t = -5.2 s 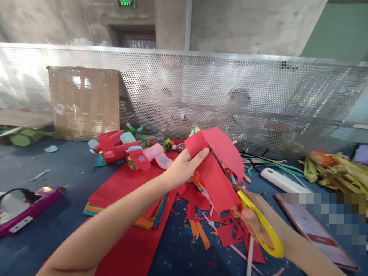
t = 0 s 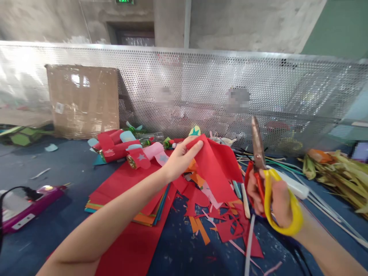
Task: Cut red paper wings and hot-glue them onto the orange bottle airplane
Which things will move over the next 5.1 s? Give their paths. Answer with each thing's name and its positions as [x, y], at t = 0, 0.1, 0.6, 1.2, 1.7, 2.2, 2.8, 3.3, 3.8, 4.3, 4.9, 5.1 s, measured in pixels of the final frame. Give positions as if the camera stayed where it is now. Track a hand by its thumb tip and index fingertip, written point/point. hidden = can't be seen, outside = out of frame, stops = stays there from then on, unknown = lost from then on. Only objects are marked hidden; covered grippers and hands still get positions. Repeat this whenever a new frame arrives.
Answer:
scissors with yellow and red handles: [265, 178] [264, 170] [233, 179] [227, 179] [225, 189] [226, 194] stops
red paper strip: [213, 172] [208, 164] [197, 163] [177, 157] [197, 161] [209, 205] [228, 194] [221, 260] outside stops
wide red paper piece: [227, 159] [217, 142] [201, 142] [179, 149] stops
teal marker pen: [236, 188] [236, 188] [236, 188] [236, 188] [236, 188] [236, 188] [236, 188] [236, 188] [236, 188] [239, 183] [242, 177] [247, 177]
left hand: [203, 142]/[208, 144] [196, 136]/[199, 139] [192, 140]/[192, 144] [172, 140]/[172, 139] [192, 134]/[196, 140] [207, 170]/[209, 182] [189, 200]/[192, 194] [209, 267]/[216, 239] outside/[226, 267] outside/[228, 273] outside/[229, 269] [206, 263]/[225, 243]
right hand: [258, 171]/[254, 188] [244, 170]/[255, 178] [234, 186]/[238, 186] [226, 182]/[224, 184] [227, 191]/[230, 198] [212, 195]/[213, 198] [224, 184]/[224, 183] [216, 225]/[224, 230] [251, 188]/[247, 191] [231, 187]/[232, 184] [238, 179]/[235, 176] [250, 172]/[244, 174]

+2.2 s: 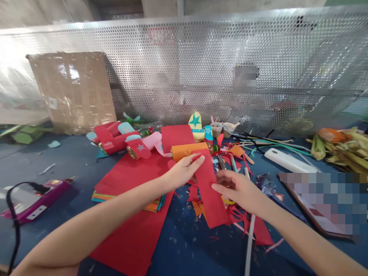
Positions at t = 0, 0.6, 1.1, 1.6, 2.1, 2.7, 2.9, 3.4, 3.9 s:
red paper strip: [209, 190] [229, 179] [223, 239] [224, 254] stops
teal marker pen: [233, 164] [233, 164] [233, 164] [233, 164] [238, 162] [243, 159] [248, 158] [224, 220] [220, 206]
left hand: [207, 157]/[209, 168] [190, 186]/[193, 180] [210, 247]/[217, 222] outside/[227, 245] outside/[229, 251] [209, 271]/[229, 248] [208, 243]/[226, 226] [206, 222]/[213, 217] [209, 216]/[206, 210]
right hand: [212, 181]/[214, 184] [225, 170]/[225, 169] [217, 208]/[225, 212] [253, 172]/[249, 175] [233, 171]/[234, 169] [239, 163]/[237, 161] [253, 156]/[246, 158] [225, 229]/[221, 232] [215, 196]/[220, 207]

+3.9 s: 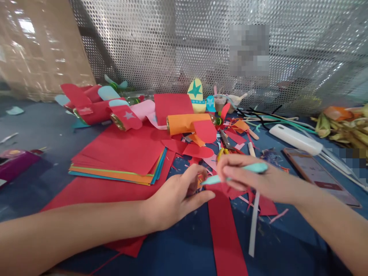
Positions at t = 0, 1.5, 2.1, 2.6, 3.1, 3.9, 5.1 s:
teal marker pen: [235, 174] [240, 197] [245, 192] [253, 195] [261, 202] [247, 203] [257, 201]
left hand: [210, 189]/[207, 183] [204, 229]/[220, 217] [205, 231]/[224, 218] [204, 232]/[223, 219] [203, 233]/[224, 218] stops
right hand: [222, 166]/[226, 178] [230, 194]/[239, 198] [234, 188]/[246, 194] [239, 187]/[253, 193] [245, 190]/[258, 197] [234, 198]/[244, 202] [241, 187]/[250, 197]

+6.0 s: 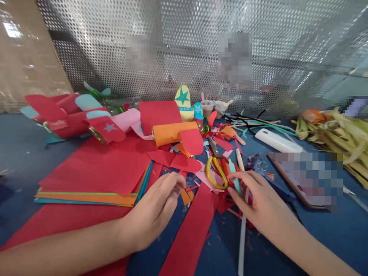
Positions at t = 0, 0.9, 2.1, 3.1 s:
red paper strip: [191, 233] [191, 233] [191, 233] [178, 226]
teal marker pen: [235, 177] [238, 179] [233, 184] [228, 148]
left hand: [173, 189]/[184, 192] [222, 146]/[214, 159] [230, 156]/[234, 161] [198, 211]/[196, 191]
right hand: [233, 187]/[229, 182] [245, 178]/[238, 178] [252, 183]/[243, 189] [221, 174]/[219, 168]

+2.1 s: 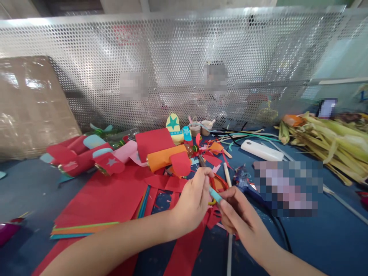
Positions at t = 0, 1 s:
red paper strip: [186, 249] [172, 247]
teal marker pen: [219, 199] [214, 166]
left hand: [207, 177]/[212, 180] [192, 231]/[190, 210]
right hand: [223, 199]/[221, 205] [211, 191]/[210, 185]

